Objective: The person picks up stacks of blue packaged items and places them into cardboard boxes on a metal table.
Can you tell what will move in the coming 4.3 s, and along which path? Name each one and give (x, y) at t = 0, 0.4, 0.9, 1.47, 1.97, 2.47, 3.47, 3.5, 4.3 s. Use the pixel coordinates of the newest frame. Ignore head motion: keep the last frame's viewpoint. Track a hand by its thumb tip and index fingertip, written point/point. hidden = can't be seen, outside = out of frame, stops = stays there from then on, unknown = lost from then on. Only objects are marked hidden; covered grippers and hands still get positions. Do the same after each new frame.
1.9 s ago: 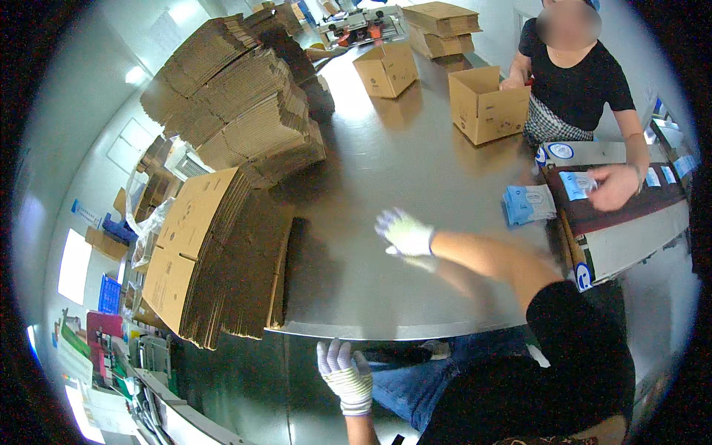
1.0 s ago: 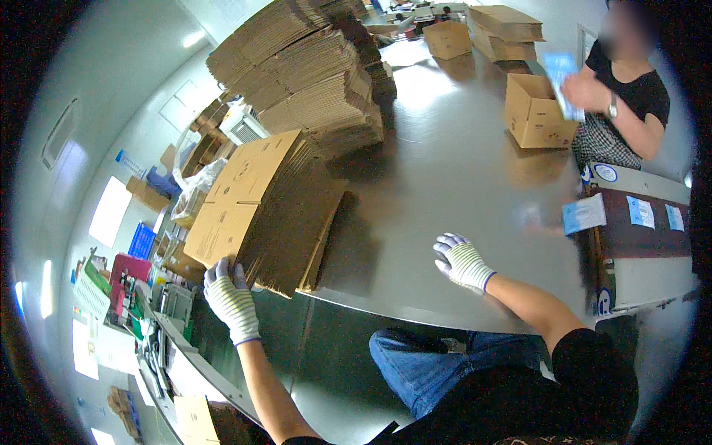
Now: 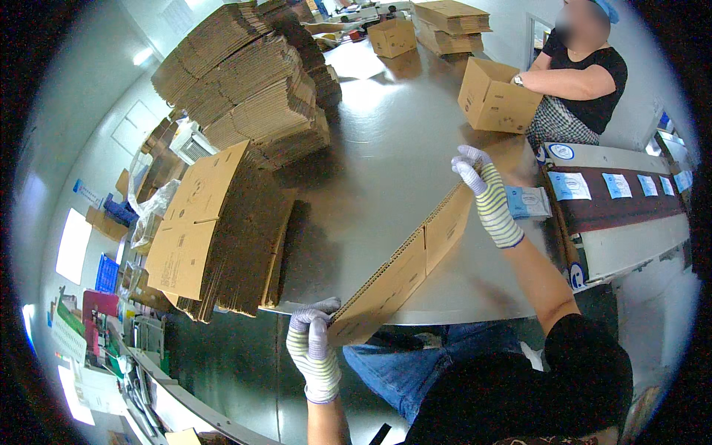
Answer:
brown cardboard box: (406, 267) (367, 268) (382, 266) (313, 257) (439, 262) (397, 270) (377, 256) (378, 256) (368, 255)
left hand: (317, 321)/(323, 318) (298, 313)/(299, 305) (356, 280)/(354, 258) (260, 316)/(286, 304) (390, 311)/(388, 299) (382, 319)/(386, 299) (375, 323)/(363, 314) (374, 321)/(362, 312) (362, 313)/(353, 315)
right hand: (462, 168)/(458, 150) (414, 219)/(404, 190) (396, 228)/(400, 210) (433, 237)/(424, 209) (373, 327)/(357, 294) (393, 262)/(402, 214) (393, 237)/(398, 230) (392, 236)/(396, 230) (377, 230)/(380, 231)

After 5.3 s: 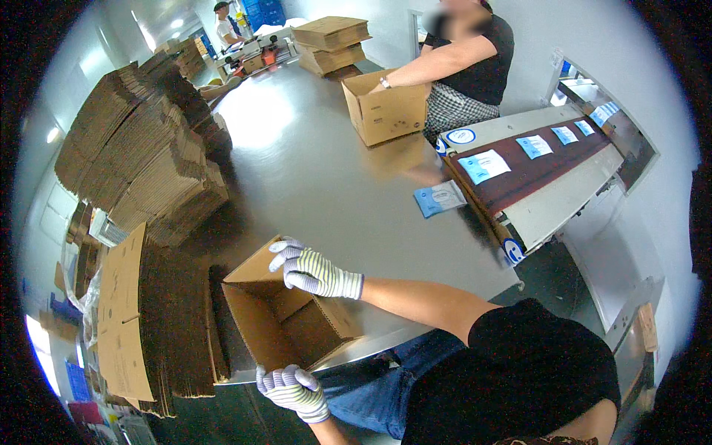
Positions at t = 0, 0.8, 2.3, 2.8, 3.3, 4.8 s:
stack of blue packets: (439, 199) (439, 199) (420, 214) (378, 270) (315, 356) (335, 338)
left hand: (293, 369)/(296, 371) (322, 358)/(306, 370) (318, 359)/(303, 370) (342, 360)/(326, 372) (379, 363)/(363, 371) (350, 362)/(333, 371)
right hand: (287, 283)/(294, 283) (296, 278)/(287, 260) (446, 210)/(445, 199) (397, 290)/(375, 251) (329, 348)/(307, 338) (429, 175)/(429, 163)

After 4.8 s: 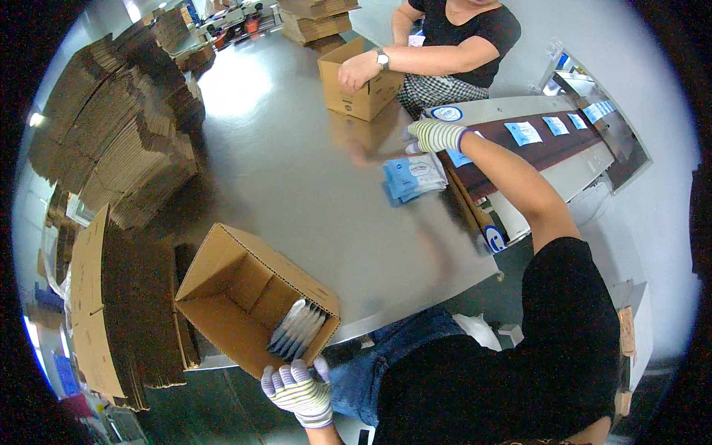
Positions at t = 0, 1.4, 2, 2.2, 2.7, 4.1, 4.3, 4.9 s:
brown cardboard box: (257, 300) (283, 288) (266, 295) (265, 299) (261, 299) (276, 289) (279, 289) (279, 280)
stack of blue packets: (414, 177) (272, 322) (278, 305) stops
stack of blue packets: hidden (413, 183) (413, 183) (413, 183) (413, 183) (396, 258) (369, 219) (251, 287)
left hand: (316, 355)/(299, 364) (346, 358)/(334, 364) (328, 354)/(315, 364) (324, 354)/(309, 364) (317, 353)/(305, 363) (335, 353)/(318, 363) (338, 352)/(322, 362) (325, 360)/(308, 364)
right hand: (409, 153)/(410, 139) (295, 326)/(263, 311) (352, 326)/(329, 309) (373, 275)/(356, 253) (411, 174)/(407, 159) (396, 257)/(382, 257) (378, 242)/(348, 230) (345, 371)/(328, 338)

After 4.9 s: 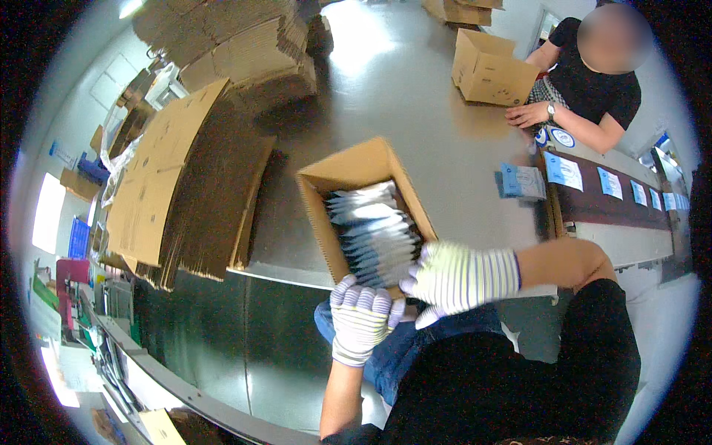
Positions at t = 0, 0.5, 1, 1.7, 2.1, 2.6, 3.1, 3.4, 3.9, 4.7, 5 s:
brown cardboard box: (367, 217) (379, 57) outside stops
brown cardboard box: (156, 172) (156, 172) (156, 172) (387, 225) (393, 227) (381, 221) (377, 224) (367, 240) (355, 220) (370, 226) (367, 225)
left hand: (400, 302)/(384, 299) (364, 284)/(361, 263) (171, 265)/(138, 251) (297, 323)/(291, 301) (299, 293)/(303, 278) (382, 299)/(388, 291) (394, 255)/(401, 227) (389, 264)/(385, 243) (357, 281)/(343, 259) (357, 294)/(341, 278) (398, 294)/(376, 294)
right hand: (414, 320)/(411, 282) (373, 127)/(368, 91) (393, 250)/(387, 225) (488, 111)/(476, 96) (469, 149)/(475, 106) (395, 187)/(400, 141) (403, 189)/(401, 169) (431, 182)/(421, 173) (421, 207)/(428, 158) (391, 231)/(396, 213) (402, 195)/(393, 183)

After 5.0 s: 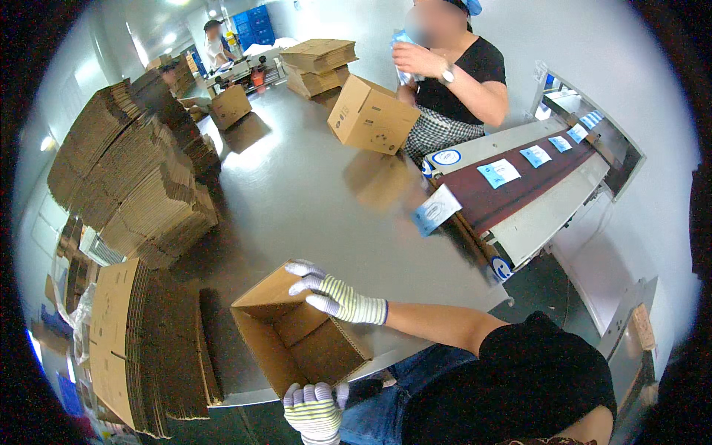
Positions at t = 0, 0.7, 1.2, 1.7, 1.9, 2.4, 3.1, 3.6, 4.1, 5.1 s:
left hand: (343, 383)/(325, 391) (318, 391)/(313, 399) (310, 398)/(312, 404) (308, 400)/(310, 404) (309, 399)/(310, 403) (310, 400)/(310, 403) (310, 399)/(312, 403) (310, 399)/(311, 403) (308, 398)/(309, 401) (304, 400)/(306, 404)
right hand: (308, 303)/(297, 295) (297, 307)/(288, 304) (297, 305)/(286, 303) (295, 307)/(287, 304) (296, 306)/(287, 303) (296, 307)/(286, 303) (296, 306)/(285, 303) (296, 306)/(286, 303) (295, 306)/(284, 302) (419, 194)/(416, 184)

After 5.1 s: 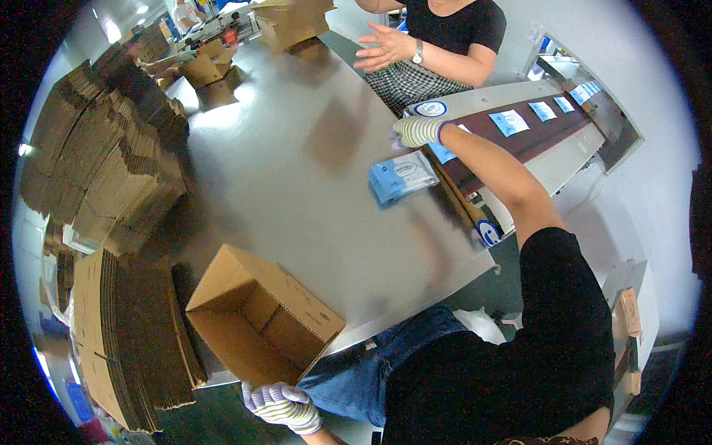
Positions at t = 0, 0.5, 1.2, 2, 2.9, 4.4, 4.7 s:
brown cardboard box: (263, 318) (262, 315) (262, 318) (261, 325) (272, 329) (282, 322) (259, 331)
stack of blue packets: (403, 177) (402, 189) (336, 274) (304, 359) stops
stack of blue packets: hidden hidden (402, 180) (402, 180) (402, 180) (275, 342) (261, 349)
left hand: (279, 387)/(282, 389) (280, 385)/(283, 388) (325, 374)/(307, 385) (350, 381)/(340, 387) (339, 389)/(323, 389) (372, 378)/(353, 384) (356, 382)/(340, 387)
right hand: (399, 148)/(395, 137) (414, 196)/(407, 179) (367, 273)/(357, 265) (351, 388)/(322, 377) (401, 157)/(401, 142) (290, 349)/(270, 339) (313, 364)/(281, 345)

